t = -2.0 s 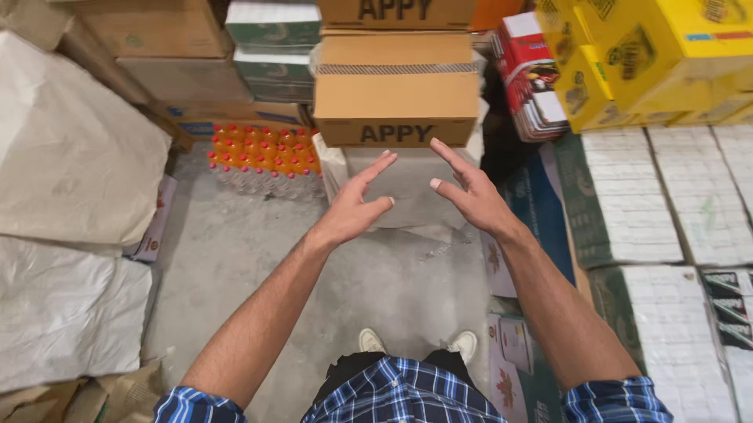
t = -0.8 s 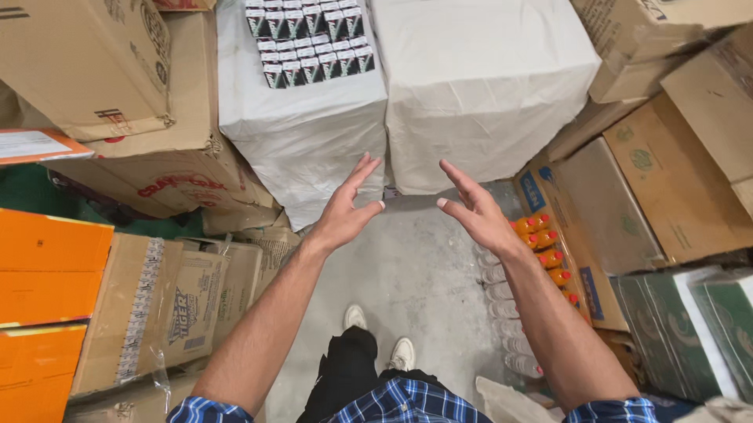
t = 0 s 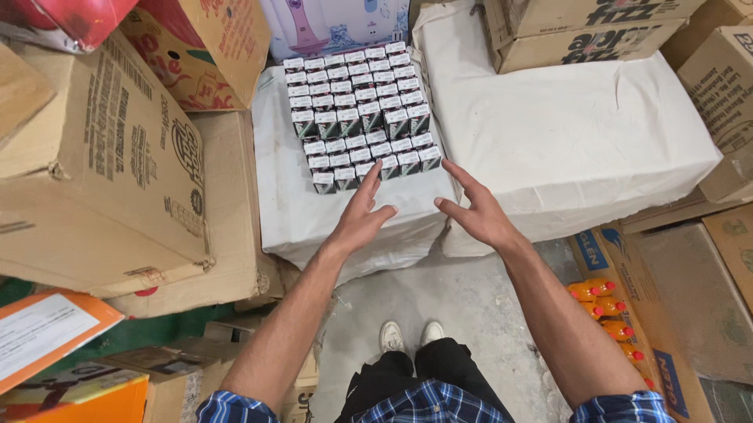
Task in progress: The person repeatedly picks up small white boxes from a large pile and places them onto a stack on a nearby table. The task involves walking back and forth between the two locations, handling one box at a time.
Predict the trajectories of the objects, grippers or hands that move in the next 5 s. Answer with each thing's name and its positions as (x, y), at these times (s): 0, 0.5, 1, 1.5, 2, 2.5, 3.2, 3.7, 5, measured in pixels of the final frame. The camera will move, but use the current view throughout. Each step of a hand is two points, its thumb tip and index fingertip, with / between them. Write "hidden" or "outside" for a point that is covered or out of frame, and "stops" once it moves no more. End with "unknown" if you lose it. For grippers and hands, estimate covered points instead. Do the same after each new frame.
small black-and-white drink carton: (397, 122) (397, 122) (393, 126) (393, 126) (395, 108) (437, 133) (643, 372) outside hidden
left hand: (394, 210)/(382, 161) (395, 160)/(375, 133) (399, 154)/(376, 134) (397, 151)/(378, 121) (395, 117)/(377, 97) (398, 134)/(421, 129) (601, 327)/(626, 339) outside unknown
right hand: (437, 203)/(444, 160) (411, 148)/(416, 109) (408, 133)/(398, 114) (403, 134)/(397, 115) (404, 121)/(402, 94) (443, 148)/(454, 116) (632, 387)/(685, 375) outside unknown

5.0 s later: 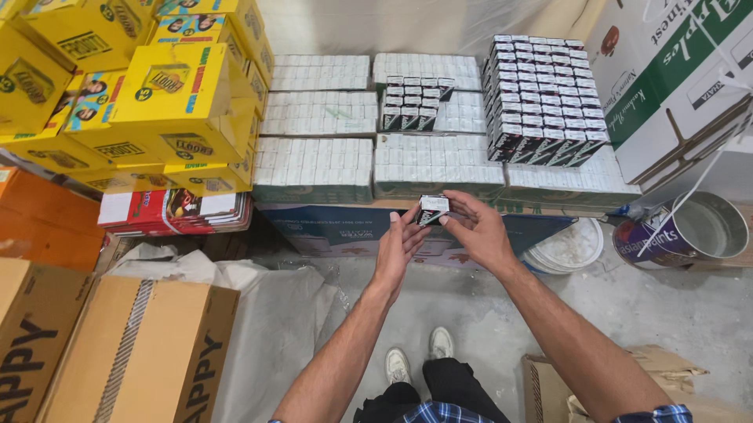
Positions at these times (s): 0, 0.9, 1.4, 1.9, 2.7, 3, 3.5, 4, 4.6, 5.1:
small black-and-white drink carton: (433, 210) (461, 110) (453, 93) (447, 91) (441, 58) (441, 58) hidden hidden hidden hidden
left hand: (393, 213)/(417, 206) (450, 126)/(437, 135) (465, 84)/(449, 105) (457, 84)/(446, 99) (401, 56)/(385, 45) (349, 112)/(316, 90) (249, 328)/(185, 333) outside outside unknown
right hand: (443, 222)/(446, 192) (470, 122)/(467, 106) (458, 112)/(455, 97) (452, 109)/(449, 97) (434, 50)/(418, 38) (375, 80)/(353, 63) (266, 262)/(222, 243) outside outside unknown

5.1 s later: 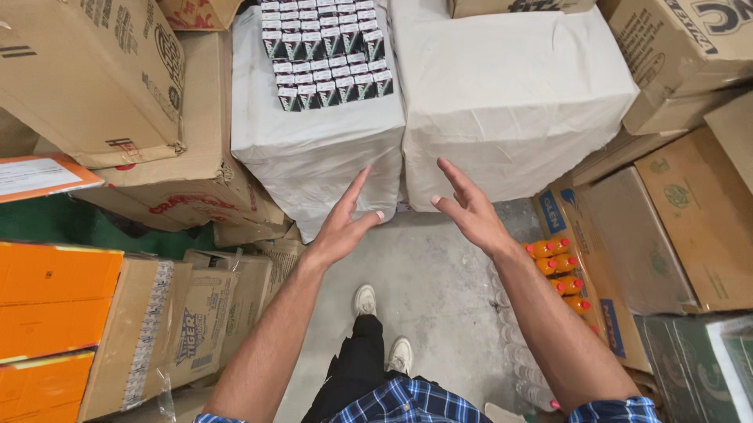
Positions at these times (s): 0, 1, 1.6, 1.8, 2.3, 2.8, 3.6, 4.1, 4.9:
small black-and-white drink carton: (374, 43) (374, 43) (376, 52) (381, 43) (404, 49) (463, 159) outside outside hidden
left hand: (381, 217)/(370, 166) (363, 88)/(358, 61) (378, 73)/(366, 55) (384, 69)/(372, 43) (399, 82)/(392, 47) (437, 194)/(456, 152) outside outside outside
right hand: (435, 201)/(441, 159) (383, 72)/(394, 47) (383, 72)/(383, 54) (389, 63)/(389, 47) (408, 70)/(416, 45) (459, 179)/(486, 156) outside outside outside

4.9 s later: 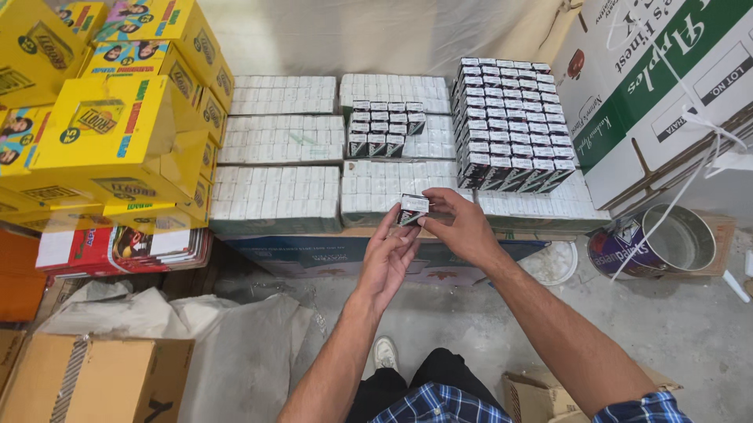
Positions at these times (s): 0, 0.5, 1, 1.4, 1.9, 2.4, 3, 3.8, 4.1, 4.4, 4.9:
small black-and-white drink carton: (413, 210) (418, 167) (420, 134) (414, 128) (408, 127) (408, 127) (408, 127) hidden hidden hidden hidden
left hand: (408, 242)/(399, 203) (407, 184)/(394, 173) (415, 145)/(414, 144) (415, 143)/(409, 139) (411, 145)/(409, 138) (381, 134)/(373, 121) (268, 268)/(216, 247) outside outside unknown
right hand: (425, 224)/(426, 194) (428, 180)/(425, 163) (429, 147)/(426, 133) (421, 144)/(422, 131) (424, 139)/(423, 133) (409, 106)/(420, 105) (287, 189)/(256, 172) outside outside unknown

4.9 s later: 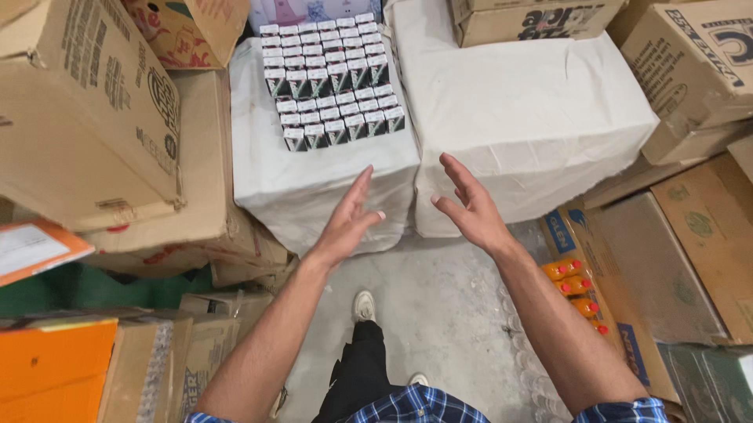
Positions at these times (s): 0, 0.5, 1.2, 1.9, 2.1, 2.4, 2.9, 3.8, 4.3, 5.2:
small black-and-white drink carton: (378, 68) (378, 68) (378, 73) (386, 70) (396, 74) (428, 101) (571, 267) outside outside hidden
left hand: (381, 218)/(369, 165) (371, 139)/(364, 107) (382, 97)/(367, 74) (383, 82)/(374, 73) (390, 87)/(386, 79) (410, 115)/(415, 97) (542, 269)/(561, 246) outside outside outside
right hand: (435, 201)/(444, 156) (388, 119)/(401, 91) (385, 87)/(387, 65) (393, 79)/(399, 62) (401, 80)/(409, 59) (433, 118)/(449, 86) (564, 285)/(609, 266) outside unknown

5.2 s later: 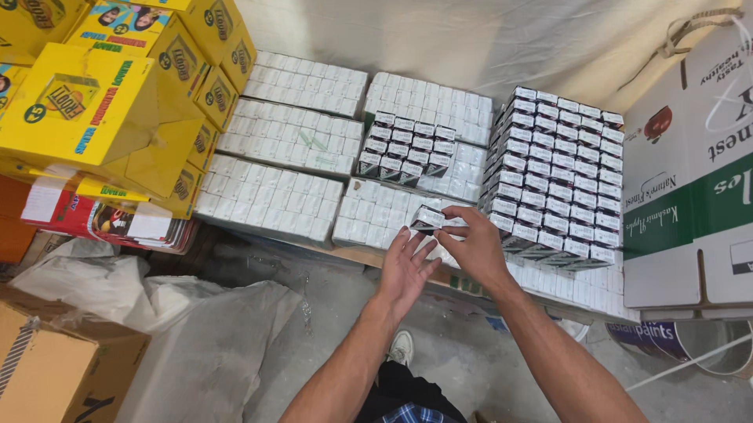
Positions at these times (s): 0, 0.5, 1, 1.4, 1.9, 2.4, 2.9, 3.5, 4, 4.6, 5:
small black-and-white drink carton: (428, 220) (433, 191) (433, 183) (425, 181) (425, 181) (425, 181) hidden hidden hidden hidden hidden
left hand: (408, 233)/(407, 225) (416, 191)/(423, 198) (414, 179)/(423, 190) (414, 188)/(414, 192) (384, 226)/(363, 180) (240, 380)/(183, 345) outside outside unknown
right hand: (440, 235)/(444, 211) (442, 200)/(445, 180) (444, 192)/(442, 174) (441, 190)/(440, 171) (426, 183)/(415, 145) (265, 307)/(229, 266) outside outside unknown

